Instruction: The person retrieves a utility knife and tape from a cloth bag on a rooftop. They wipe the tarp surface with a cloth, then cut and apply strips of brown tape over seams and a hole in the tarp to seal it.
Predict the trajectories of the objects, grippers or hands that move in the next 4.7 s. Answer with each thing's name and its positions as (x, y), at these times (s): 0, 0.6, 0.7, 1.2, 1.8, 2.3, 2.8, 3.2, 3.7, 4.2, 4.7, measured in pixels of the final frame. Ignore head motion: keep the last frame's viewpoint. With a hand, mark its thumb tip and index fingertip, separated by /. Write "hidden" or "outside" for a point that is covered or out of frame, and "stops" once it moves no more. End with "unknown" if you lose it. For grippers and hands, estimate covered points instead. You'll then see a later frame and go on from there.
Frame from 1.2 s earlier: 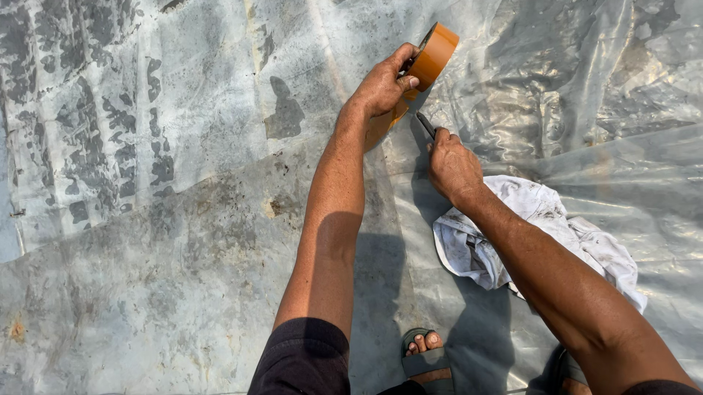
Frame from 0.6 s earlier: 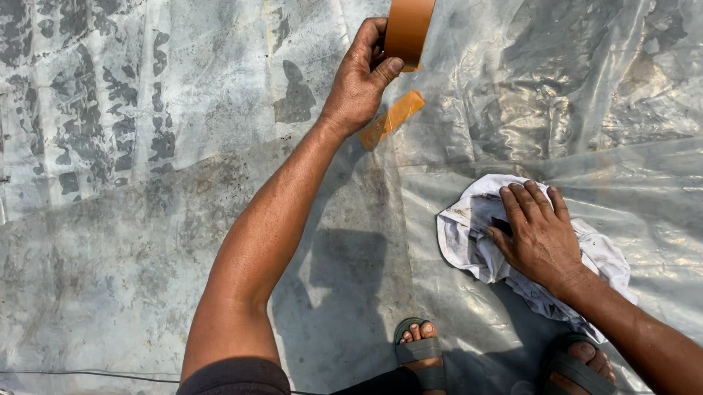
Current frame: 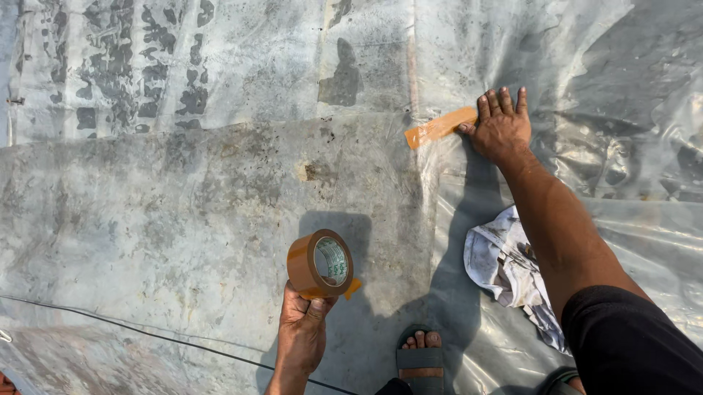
roll of brown tape: (321, 264) (358, 220) (358, 225) (384, 261) (393, 263) (385, 245) (372, 171) (382, 159) (384, 160) (382, 158) (390, 155)
left hand: (321, 296)/(314, 275) (358, 250)/(354, 224) (359, 255)/(357, 229) (398, 283)/(379, 247) (411, 281)/(399, 252) (406, 253)/(389, 229) (395, 162)/(379, 158) (398, 154)/(387, 157) (400, 156)/(387, 161) (397, 154)/(385, 159) (395, 152)/(388, 152)
right hand: (453, 120)/(481, 84) (388, 239)/(394, 228) (392, 237)/(393, 232) (408, 256)/(408, 245) (428, 244)/(430, 237) (447, 196)/(451, 192) (454, 87)/(466, 83) (446, 78)/(454, 73) (447, 88)/(474, 43) (400, 139)/(415, 97) (395, 146)/(407, 99)

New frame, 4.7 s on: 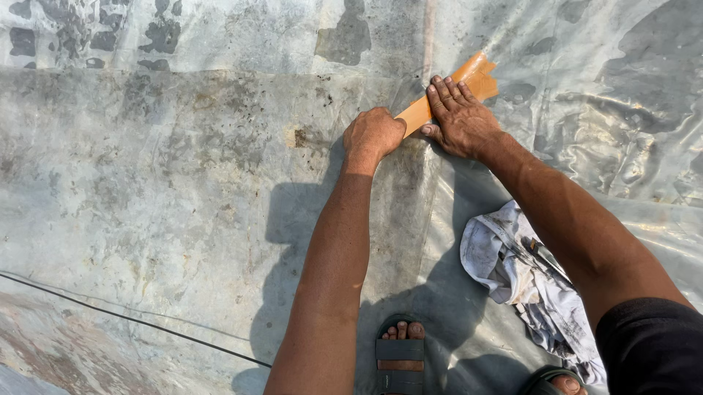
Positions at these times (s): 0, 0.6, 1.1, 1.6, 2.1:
black utility knife: (555, 259) (547, 250) (449, 135) (462, 125) (446, 140)
right hand: (404, 112)/(424, 60) (567, 277)/(562, 244) (449, 143)/(459, 138) (466, 140)/(461, 111) (448, 148)/(441, 136)

